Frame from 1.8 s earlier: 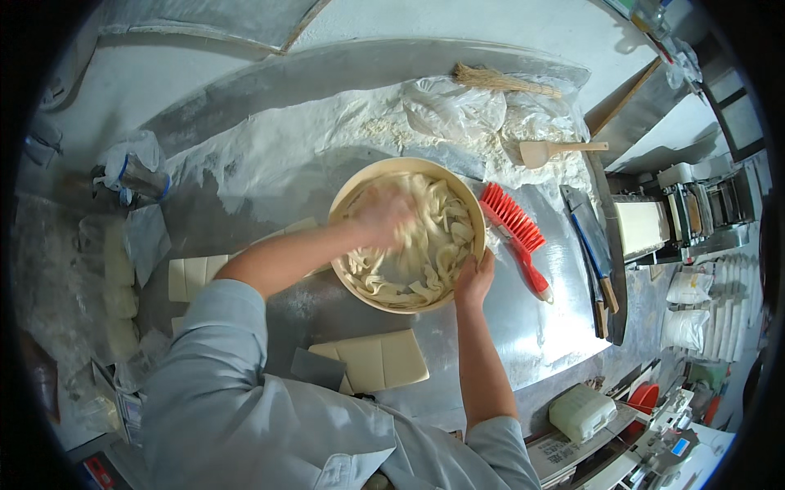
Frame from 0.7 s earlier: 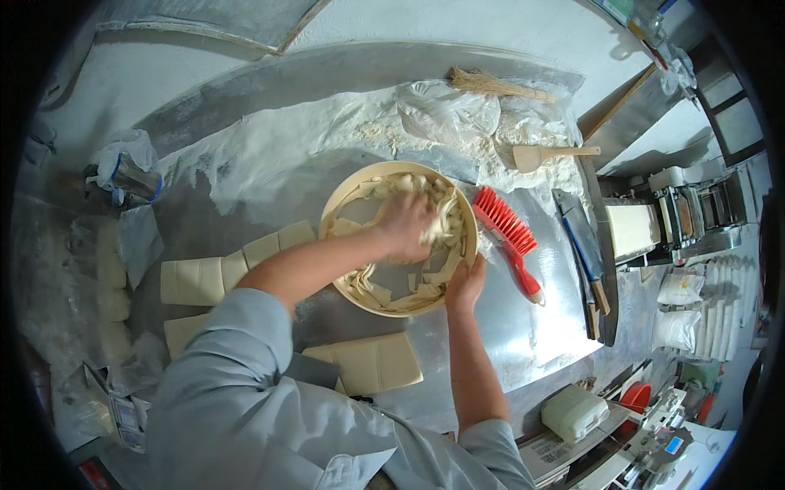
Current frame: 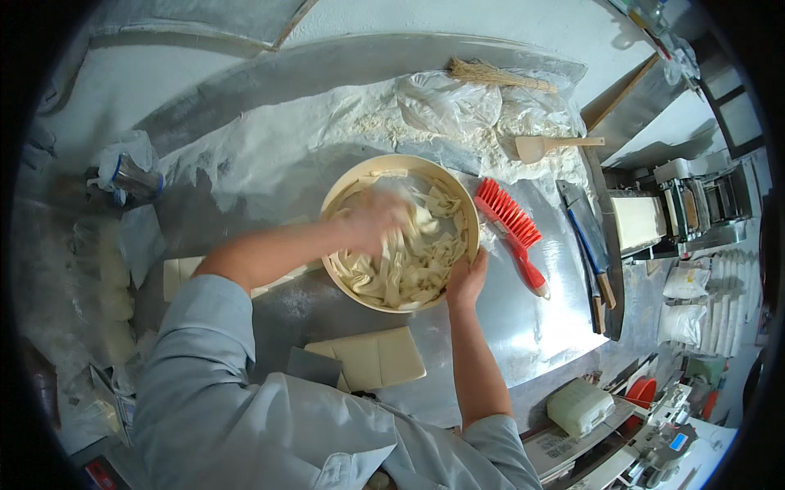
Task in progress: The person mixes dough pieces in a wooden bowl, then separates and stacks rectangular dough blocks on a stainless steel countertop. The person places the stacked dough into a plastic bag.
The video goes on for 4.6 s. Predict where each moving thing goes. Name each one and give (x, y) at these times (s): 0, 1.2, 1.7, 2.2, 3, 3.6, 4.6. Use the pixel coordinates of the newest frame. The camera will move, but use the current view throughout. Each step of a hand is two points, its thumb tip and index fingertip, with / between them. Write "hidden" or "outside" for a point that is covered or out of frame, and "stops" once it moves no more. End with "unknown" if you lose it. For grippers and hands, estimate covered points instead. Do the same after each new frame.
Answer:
round wooden sieve: (400, 233) (400, 232) (400, 233) (401, 233) (472, 224) (406, 207) (239, 180)
pile of dough strips: (408, 245) (413, 231) (420, 246) (417, 240) (453, 233) (425, 204) (245, 151)
red hand brush: (514, 229) (514, 229) (514, 229) (514, 229) (514, 229) (514, 229) (420, 233)
left hand: (382, 250)/(393, 227) (421, 279)/(449, 251) (375, 297)/(404, 278) (367, 280)/(388, 256) (255, 134)/(263, 128) (331, 207)/(337, 208) (186, 236)/(198, 228)
right hand: (465, 257)/(469, 247) (466, 257)/(470, 248) (466, 258)/(471, 249) (462, 256)/(472, 247) (532, 251)/(524, 242) (488, 226)/(486, 218) (468, 251)/(478, 265)

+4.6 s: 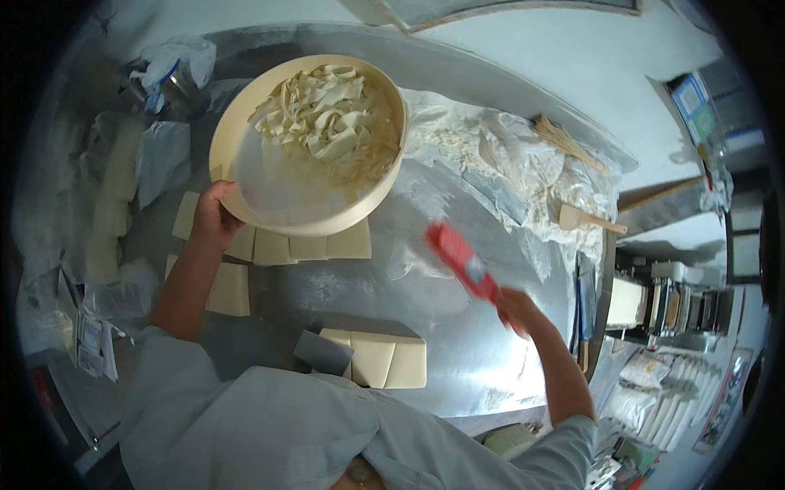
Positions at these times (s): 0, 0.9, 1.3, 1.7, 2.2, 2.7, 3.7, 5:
round wooden sieve: (309, 146) (378, 173) (458, 214) (484, 265) (439, 249) stops
pile of dough strips: (328, 120) (393, 159) (476, 212) (462, 253) (454, 245) (452, 256) (443, 249) (450, 254)
red hand brush: (466, 266) (521, 261) (554, 337) stops
left hand: (231, 182)/(243, 177) (298, 194)/(307, 190) (380, 196)/(389, 194) (360, 148)/(366, 150) (448, 286)/(471, 270) (415, 276)/(436, 258) (430, 302)/(446, 288) (439, 279)/(458, 263)
right hand: (494, 293)/(497, 307) (543, 275)/(551, 273) (524, 251)/(515, 243) (528, 299)/(524, 292) (495, 281)/(499, 276) stops

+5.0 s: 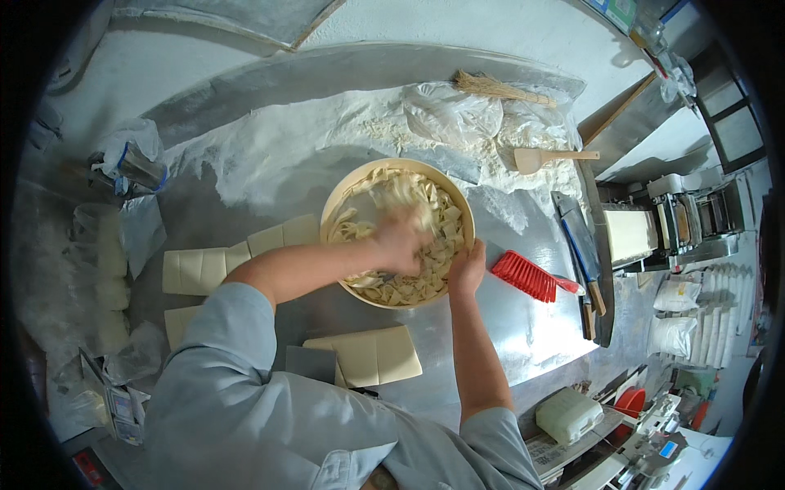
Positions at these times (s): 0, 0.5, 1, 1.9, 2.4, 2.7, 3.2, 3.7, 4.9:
round wooden sieve: (397, 233) (395, 232) (401, 230) (495, 218) (405, 221) (402, 223) (413, 233) (409, 216) (324, 220)
pile of dough strips: (411, 230) (402, 234) (403, 234) (471, 219) (428, 215) (415, 230) (421, 224) (409, 218) (326, 229)
left hand: (407, 258)/(423, 237) (374, 267)/(384, 233) (377, 230)/(378, 203) (276, 155)/(285, 156) (299, 193)/(313, 184) (333, 221)/(327, 205) (342, 240)/(344, 211) (330, 225)/(329, 191) (254, 252)/(255, 233)
right hand: (468, 248)/(470, 239) (463, 245)/(469, 238) (455, 257)/(462, 244) (538, 263)/(524, 254) (483, 249)/(483, 240) (469, 250)/(469, 240) (477, 255)/(478, 249) (482, 251)/(486, 238) (467, 225)/(473, 212)

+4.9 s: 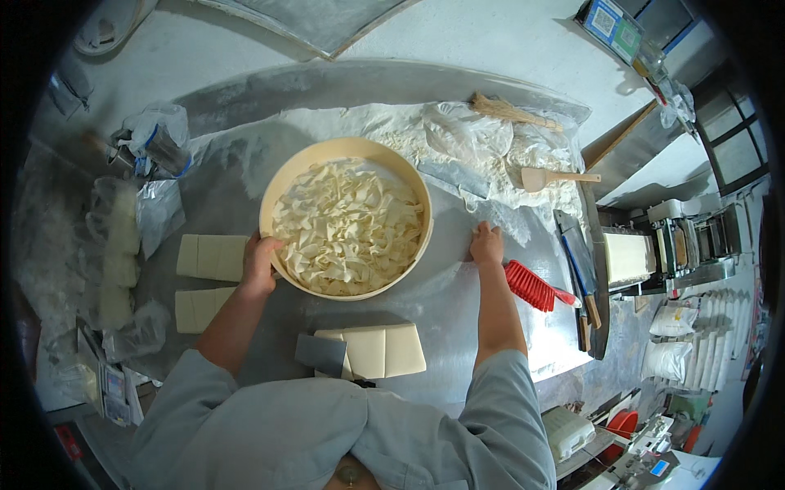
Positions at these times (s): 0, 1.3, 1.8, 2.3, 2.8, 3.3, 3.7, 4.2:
round wooden sieve: (346, 218) (446, 227) (406, 221) (451, 235) (418, 229) (424, 220) (425, 229) (483, 236)
pile of dough strips: (347, 227) (434, 233) (440, 232) (438, 233) (424, 232) (423, 226) (419, 229) (464, 224)
left hand: (278, 241)/(279, 224) (266, 196)/(276, 187) (293, 182)/(296, 177) (281, 189)/(289, 193) (346, 230)/(346, 202) (350, 227)/(350, 192) (340, 224)/(345, 197) (256, 176)/(266, 177)
right hand: (475, 236)/(481, 225) (503, 243)/(491, 237) (473, 242)/(472, 247) (511, 268)/(500, 264) (484, 257)/(485, 250) (482, 255)/(483, 248) (497, 264)/(497, 256) (525, 273)/(518, 266)

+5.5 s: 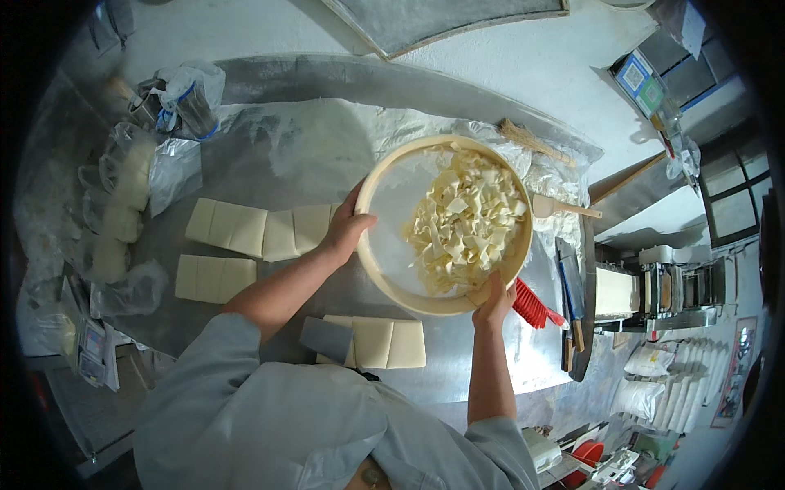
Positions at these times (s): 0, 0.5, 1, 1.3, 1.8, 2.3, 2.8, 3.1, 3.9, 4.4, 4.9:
round wooden sieve: (443, 225) (437, 245) (434, 243) (427, 246) stops
pile of dough strips: (464, 222) (445, 231) (433, 246) (430, 249) (433, 246) (433, 254) stops
left hand: (375, 219)/(375, 190) (383, 230)/(387, 200) (411, 213)/(407, 179) (453, 257)/(463, 239) (411, 240)/(427, 218) (411, 263)/(429, 245) (446, 280)/(461, 261) (417, 252)/(427, 229) (402, 244)/(415, 226) (446, 257)/(462, 234) (425, 274)/(440, 250)
right hand: (498, 272)/(501, 262) (491, 278)/(494, 268) (480, 273)/(483, 267) (478, 275)/(481, 267) (473, 275)/(478, 265) (475, 277)/(481, 269) stops

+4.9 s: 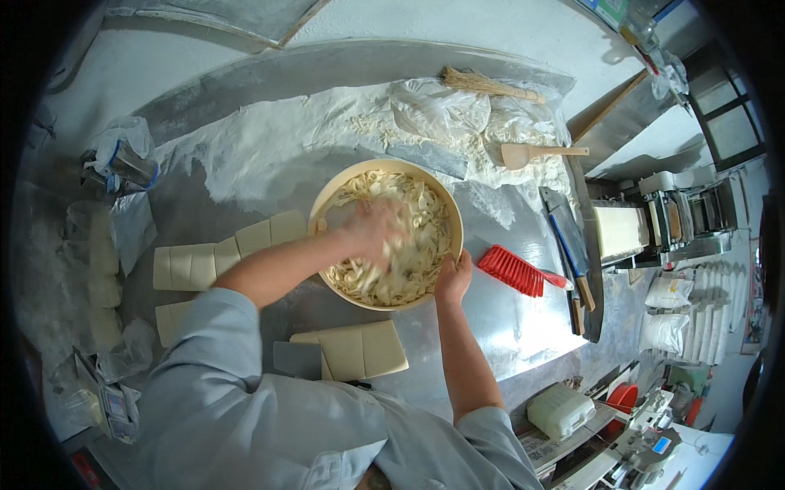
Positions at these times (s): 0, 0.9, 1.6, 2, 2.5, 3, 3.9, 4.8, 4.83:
round wooden sieve: (386, 234) (393, 229) (439, 228) (470, 235) (408, 217) (457, 235) (395, 234) (399, 218) (367, 246)
pile of dough strips: (395, 240) (393, 234) (420, 221) (445, 224) (438, 219) (431, 223) (400, 231) (442, 229) (407, 250)
left hand: (389, 266)/(402, 234) (374, 258)/(389, 240) (298, 185)/(307, 168) (230, 199)/(270, 167) (272, 197)/(288, 190) (224, 191)/(259, 192) (315, 245)/(319, 216) (205, 214)/(195, 205) (214, 216)/(208, 202)
right hand: (450, 256)/(453, 248) (442, 262)/(444, 254) (510, 266)/(499, 256) (527, 273)/(517, 263) (484, 254)/(480, 247) (514, 272)/(504, 256) (469, 256)/(471, 243) (487, 257)/(480, 252) (493, 263)/(484, 257)

